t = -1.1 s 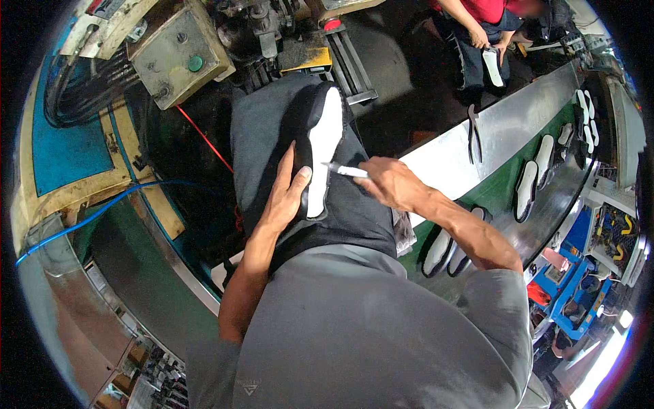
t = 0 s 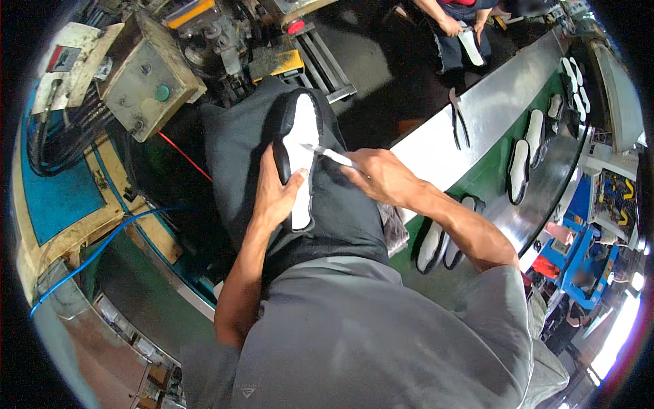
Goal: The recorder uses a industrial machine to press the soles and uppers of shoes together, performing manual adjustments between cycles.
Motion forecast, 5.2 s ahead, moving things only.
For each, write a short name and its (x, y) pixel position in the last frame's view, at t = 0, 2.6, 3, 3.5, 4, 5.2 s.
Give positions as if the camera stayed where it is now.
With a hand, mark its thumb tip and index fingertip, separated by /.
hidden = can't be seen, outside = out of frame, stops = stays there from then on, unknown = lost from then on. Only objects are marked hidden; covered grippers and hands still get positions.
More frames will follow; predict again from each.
metal lasting pliers: (337, 157) (394, 177) (402, 184) (412, 193) stops
black shoe with white insole: (300, 158) (304, 199) (273, 150) outside outside hidden
left hand: (302, 173)/(274, 143) (297, 221)/(321, 165) (226, 128)/(220, 115) (235, 125)/(231, 115) (228, 129)/(226, 118) (225, 118)/(227, 109)
right hand: (348, 172)/(349, 161) (380, 206)/(348, 173) (339, 230)/(301, 189) (184, 8)/outside (176, 29)/outside (256, 85)/(245, 49)

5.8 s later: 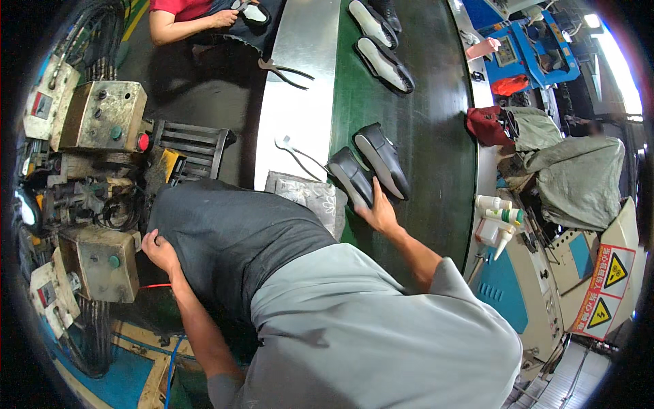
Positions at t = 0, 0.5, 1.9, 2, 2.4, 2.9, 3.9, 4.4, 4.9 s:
black shoe with white insole: (28, 210) (28, 210) (28, 210) (28, 210) (28, 210) (28, 210) (55, 206) (113, 289) (173, 283)
black shoe with white insole: (353, 179) (295, 155) (213, 241) (213, 241) (200, 230) (196, 231) (106, 174) (35, 207) (41, 218)
left hand: (155, 238)/(152, 230) (219, 163)/(199, 137) (175, 223)/(172, 213) (175, 221)/(172, 210) (169, 211)/(169, 205) (166, 227)/(164, 224) (51, 210)/(52, 200) (123, 306)/(118, 281) (181, 287)/(171, 279)
right hand: (357, 208)/(377, 179) (296, 166)/(312, 138) (184, 227)/(190, 211) (192, 226)/(194, 206) (256, 251)/(218, 240) (256, 245)/(227, 246) (169, 203)/(137, 183) (72, 219)/(52, 212) (88, 240)/(62, 226)

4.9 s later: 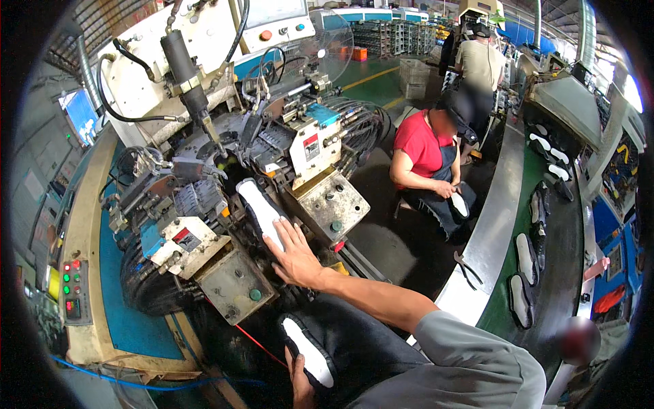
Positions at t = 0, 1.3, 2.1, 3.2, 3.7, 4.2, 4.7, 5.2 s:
black shoe with white insole: (308, 352) (295, 362) hidden hidden hidden hidden hidden hidden
black shoe with white insole: (473, 366) (473, 366) (473, 366) (405, 339) (381, 353) (378, 348) (381, 346) (383, 342)
black shoe with white insole: (521, 301) hidden (513, 314) (504, 328) stops
left hand: (300, 357)/(290, 344) (300, 376)/(291, 364) (298, 332)/(294, 323) (381, 306)/(375, 288) (354, 324)/(348, 307) (349, 325)/(345, 308) (355, 320)/(349, 306) (354, 324)/(352, 313)
right hand: (274, 266)/(266, 236) (263, 225)/(246, 201) (501, 333)/(505, 331) (394, 349)/(398, 321) (356, 337)/(356, 307) (377, 327)/(366, 303) (356, 333)/(353, 303) (365, 323)/(360, 302)

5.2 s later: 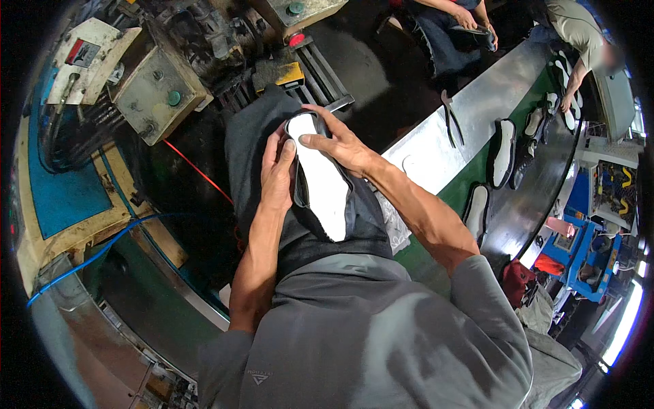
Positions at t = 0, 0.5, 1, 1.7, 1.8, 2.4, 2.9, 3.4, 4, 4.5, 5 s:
black shoe with white insole: (192, 8) (192, 8) (192, 8) (192, 8) (192, 8) (193, 2) (160, 164) (205, 182) (222, 140) (217, 119) (195, 127)
black shoe with white insole: (320, 177) (315, 170) (318, 166) (310, 155) (306, 154) (286, 7) outside outside outside outside outside
left hand: (288, 139)/(290, 123) (317, 178)/(295, 151) (311, 199)/(303, 166) (270, 115)/(273, 109) (268, 116)/(270, 112) outside (144, 198)/(173, 165) (191, 194)/(216, 178) (212, 159)/(231, 150) (215, 142)/(229, 135) (226, 174)/(217, 131)
right hand: (302, 140)/(302, 108) (325, 176)/(336, 154) (334, 229)/(322, 184) (335, 220)/(311, 195) (334, 218)/(311, 194) (295, 93)/(276, 39) (189, 29)/outside (182, 41)/(167, 7) (163, 6)/outside outside (248, 75)/(247, 72)

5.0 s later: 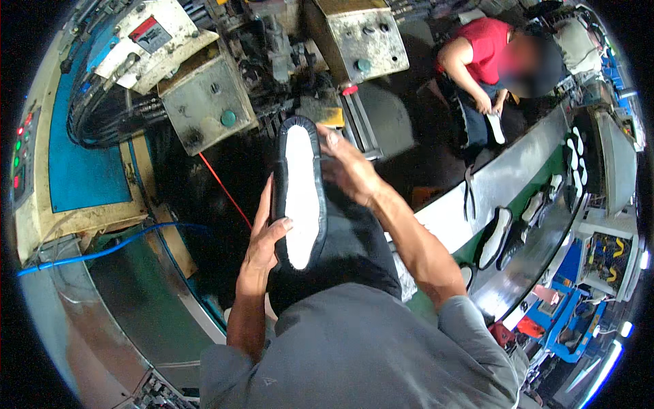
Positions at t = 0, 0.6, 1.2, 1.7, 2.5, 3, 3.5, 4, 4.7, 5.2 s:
black shoe with white insole: (300, 192) (158, 298) (137, 282) (137, 282) (137, 282) (137, 282) (137, 282) hidden hidden hidden
black shoe with white insole: outside (276, 35) stops
black shoe with white insole: (466, 276) (466, 276) (466, 276) (450, 291) (372, 222) (350, 260) (352, 255) (356, 248) (364, 240) (358, 229)
left hand: (290, 223)/(278, 174) (170, 278)/(155, 273) (274, 172)/(274, 158) (314, 181)/(317, 173) (337, 229)/(344, 208) (323, 210)/(322, 179) (321, 208)/(319, 181) (326, 205)/(326, 178) (339, 195)/(339, 178) (351, 235)/(336, 201)
right hand: (325, 133)/(315, 123) (326, 206)/(318, 199) (459, 240)/(462, 236) (440, 297)/(461, 294) (362, 225)/(369, 200) (336, 246)/(352, 196) (327, 235)/(341, 186) (335, 233)/(336, 176) (349, 207)/(349, 172) (366, 246)/(373, 219)

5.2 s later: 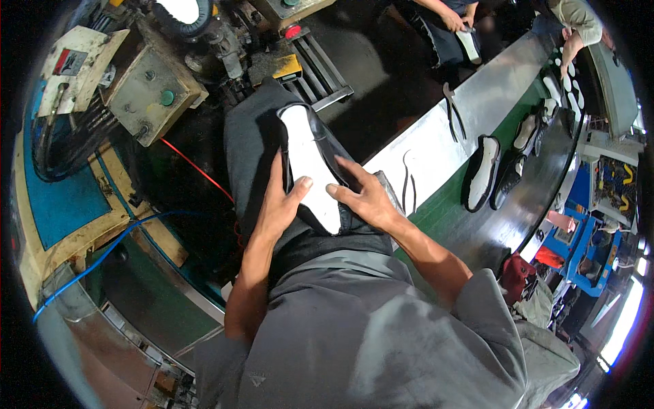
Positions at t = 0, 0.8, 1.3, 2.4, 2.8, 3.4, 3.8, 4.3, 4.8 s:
black shoe with white insole: (182, 13) (182, 13) (182, 13) (188, 182) (204, 165) (213, 122) (214, 127) (252, 162) (286, 168)
black shoe with white insole: (309, 168) (306, 161) (333, 110) outside outside hidden outside hidden hidden
left hand: (309, 177)/(288, 144) (266, 115)/(267, 107) (156, 35)/(164, 32) (177, 216)/(185, 179) (191, 195)/(198, 159) (193, 146)/(202, 118) (211, 152)/(182, 124) (264, 200)/(222, 157) (288, 187)/(262, 154)
right hand: (330, 187)/(338, 156) (338, 220)/(310, 196) (349, 189)/(336, 147) (185, 34)/(163, 0) (175, 22)/outside outside (152, 80)/outside (252, 132)/(254, 80) (398, 186)/(416, 180)

